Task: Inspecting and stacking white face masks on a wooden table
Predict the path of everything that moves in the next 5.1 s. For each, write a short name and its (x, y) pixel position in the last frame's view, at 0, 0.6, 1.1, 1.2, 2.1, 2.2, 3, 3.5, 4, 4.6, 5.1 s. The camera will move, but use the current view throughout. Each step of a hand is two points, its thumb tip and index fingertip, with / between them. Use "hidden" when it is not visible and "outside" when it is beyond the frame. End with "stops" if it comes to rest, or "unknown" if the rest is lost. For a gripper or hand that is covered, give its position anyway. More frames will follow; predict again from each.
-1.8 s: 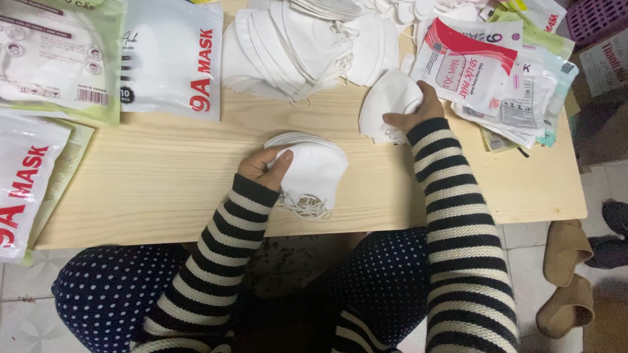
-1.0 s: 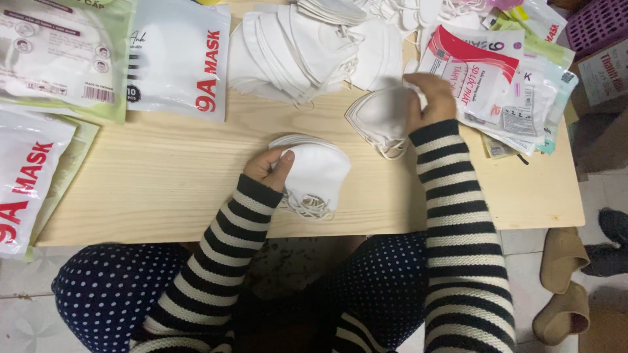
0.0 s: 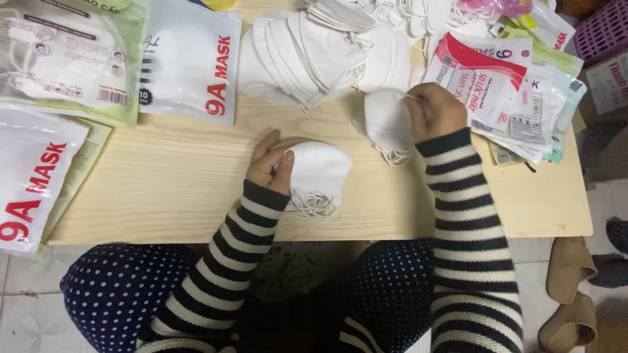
thick stack of white masks: (315, 177) (308, 188) (313, 184) (313, 182) (319, 184) (319, 185) (312, 185) (315, 185) (319, 184) stops
white face mask: (389, 118) (328, 174) (323, 174) (319, 172) (325, 175) (325, 176) hidden hidden hidden hidden hidden
white face mask: hidden (394, 116) (394, 116) (392, 117) (384, 122) (384, 121) (325, 171) (318, 176) (323, 174) stops
right hand: (409, 99)/(411, 95) (336, 150)/(338, 146) (342, 140)/(341, 137) (378, 114)/(378, 106) (382, 130)/(395, 104) (387, 128)/(403, 112) (326, 156)/(331, 151) (316, 163)/(325, 158) (377, 122)/(395, 87) (388, 116)/(393, 99) (393, 112)/(391, 108)

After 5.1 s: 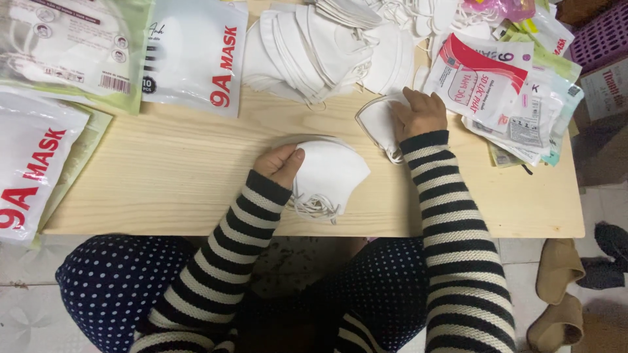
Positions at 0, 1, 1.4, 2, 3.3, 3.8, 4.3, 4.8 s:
thick stack of white masks: (324, 179) (320, 185) (320, 183) (324, 180) (319, 183) (324, 185) (325, 179) (333, 168)
white face mask: (383, 122) (333, 166) (328, 168) (332, 171) hidden hidden hidden hidden
white face mask: hidden (395, 112) (395, 112) (384, 119) (334, 160) (330, 164) (330, 161) (341, 151)
left hand: (300, 150)/(310, 146) (295, 146)/(306, 144) (291, 143)/(307, 147) (300, 148)/(310, 147) (292, 143)/(304, 145) (300, 147)/(309, 146) (298, 140)/(304, 137) (321, 122)/(323, 118)
right hand: (396, 111)/(394, 107) (351, 135)/(352, 134) (343, 146)/(345, 143) (393, 109)/(404, 89) (343, 146)/(353, 140) (339, 148)/(349, 145) (379, 123)/(406, 89) (382, 126)/(399, 92)

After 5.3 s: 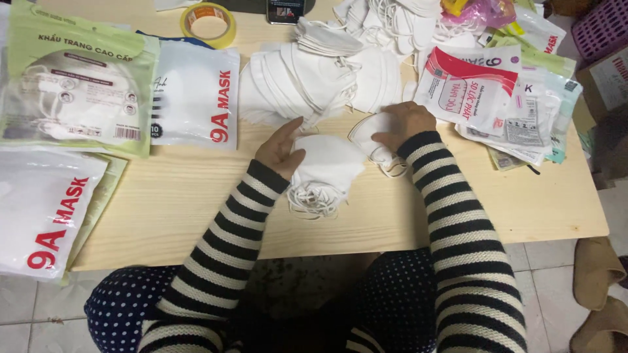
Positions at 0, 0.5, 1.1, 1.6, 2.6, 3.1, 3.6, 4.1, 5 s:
thick stack of white masks: (322, 178) (325, 184) (318, 194) stops
white face mask: (373, 134) (380, 130) (338, 161) (316, 147) (324, 164) hidden hidden hidden hidden
white face mask: hidden hidden (390, 118) (377, 135) (384, 111) (328, 161) (324, 161) (322, 157) (321, 155)
white face mask: hidden hidden hidden hidden hidden (384, 120) (384, 120) (373, 135) (384, 111)
left hand: (302, 146)/(304, 129) (310, 162)/(320, 155) (312, 152)/(311, 159) (277, 127)/(281, 119) (295, 142)/(307, 138) (294, 131)/(308, 138) (299, 135)/(305, 134) (293, 136)/(299, 134) (290, 129)/(295, 130)
right hand: (377, 137)/(386, 110) (406, 109)/(401, 106) (355, 140)/(356, 135) (388, 125)/(394, 113) (418, 95)/(418, 96) (352, 143)/(354, 141) (350, 137)/(351, 137) (377, 136)/(387, 108) (415, 95)/(420, 97)

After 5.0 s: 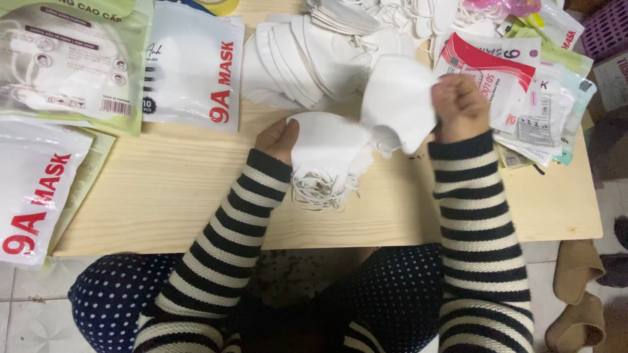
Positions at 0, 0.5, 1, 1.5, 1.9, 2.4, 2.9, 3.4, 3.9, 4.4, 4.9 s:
thick stack of white masks: (321, 184) (321, 184) (321, 184) (321, 184) (321, 184) (321, 184) (321, 184) (328, 167) (385, 126) (375, 133) (375, 133)
small stack of white masks: (327, 150) (326, 152) (326, 148) (323, 148) (324, 149) (314, 145) (325, 149) (287, 114) (311, 141) (314, 143) (314, 152)
white face mask: (398, 100) (331, 143) (330, 139) (326, 138) (324, 140) hidden hidden hidden hidden hidden hidden
white face mask: hidden (387, 116) (387, 116) (384, 123) (386, 126) (341, 131) (322, 146) (288, 109) (310, 137) (308, 141) hidden
white face mask: hidden hidden hidden hidden hidden hidden hidden hidden hidden (396, 102) (331, 147)
left hand: (297, 113)/(301, 113) (293, 111)/(294, 113) (300, 113)/(298, 113) (295, 114)/(294, 110) (294, 114)/(294, 110) (287, 109)/(291, 109) (300, 113)/(306, 112) (252, 95)/(246, 95) (291, 109)/(287, 104) (291, 115)/(300, 117) (295, 116)/(305, 113)
right hand: (433, 84)/(438, 87) (358, 123)/(359, 119) (391, 107)/(392, 102) (382, 131)/(405, 91) (410, 106)/(412, 106) (377, 119)/(377, 113) (351, 130)/(355, 124) (329, 168)/(340, 121) (400, 130)/(411, 97) (412, 101)/(416, 98) (331, 142)/(338, 132)

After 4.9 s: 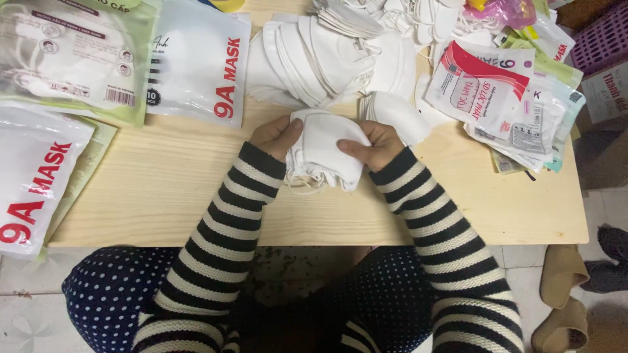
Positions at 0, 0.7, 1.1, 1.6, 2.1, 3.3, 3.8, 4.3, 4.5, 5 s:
small stack of white masks: (316, 152) (321, 153) (320, 153) (319, 152) (309, 150) (326, 161) (326, 163) (316, 151) (315, 158) (325, 160)
white face mask: (398, 115) (398, 115) (394, 115) (392, 113) (346, 149) (334, 156) (334, 157) (320, 146) hidden hidden
white face mask: hidden hidden hidden hidden (394, 107) (393, 116) (392, 116) (376, 124) (346, 144) (334, 157)
left hand: (300, 116)/(308, 113) (304, 124)/(311, 122) (303, 123)/(310, 120) (303, 122)/(310, 122) (300, 122)/(308, 117) (308, 140)/(313, 107) (307, 143)/(323, 136) (311, 127)/(313, 123) (312, 131)/(313, 133) (307, 130)/(310, 138)
right hand: (333, 142)/(340, 133) (405, 103)/(409, 100) (395, 122)/(415, 103) (402, 110)/(410, 100) (351, 140)/(358, 134) (396, 129)/(421, 106) (395, 127)/(416, 105) (387, 124)/(390, 119) (356, 141)/(361, 135) (355, 135)/(360, 127)

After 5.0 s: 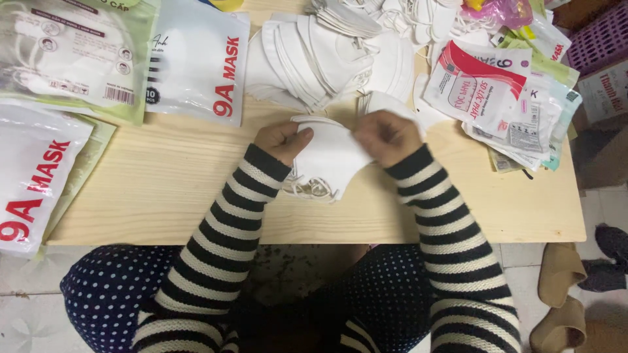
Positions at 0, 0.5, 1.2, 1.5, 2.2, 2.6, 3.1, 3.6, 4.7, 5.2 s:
white face mask: (333, 155) (329, 154) (316, 147) hidden hidden hidden hidden hidden hidden hidden
white face mask: (391, 105) (389, 115) (369, 137) (341, 152) (334, 157) (329, 153) (330, 152) (328, 146) hidden hidden
white face mask: hidden hidden hidden (389, 111) (389, 111) (387, 117) (386, 117) (386, 116) (335, 153) (333, 154)
left hand: (305, 128)/(308, 136) (306, 130)/(305, 139) (300, 123)/(301, 137) (304, 124)/(305, 145) (308, 132)/(308, 144) (312, 129)/(310, 131) (310, 129)/(311, 119) (306, 124)/(311, 119) (315, 128)/(318, 132) (310, 131)/(312, 133)
right hand: (353, 133)/(358, 125) (389, 127)/(414, 102) (378, 123)/(388, 112) (353, 137)/(360, 131) (394, 108)/(407, 99) (388, 125)/(412, 101) (387, 126)/(405, 106) (394, 121)/(402, 113) (336, 147)/(344, 124) (390, 127)/(410, 105)

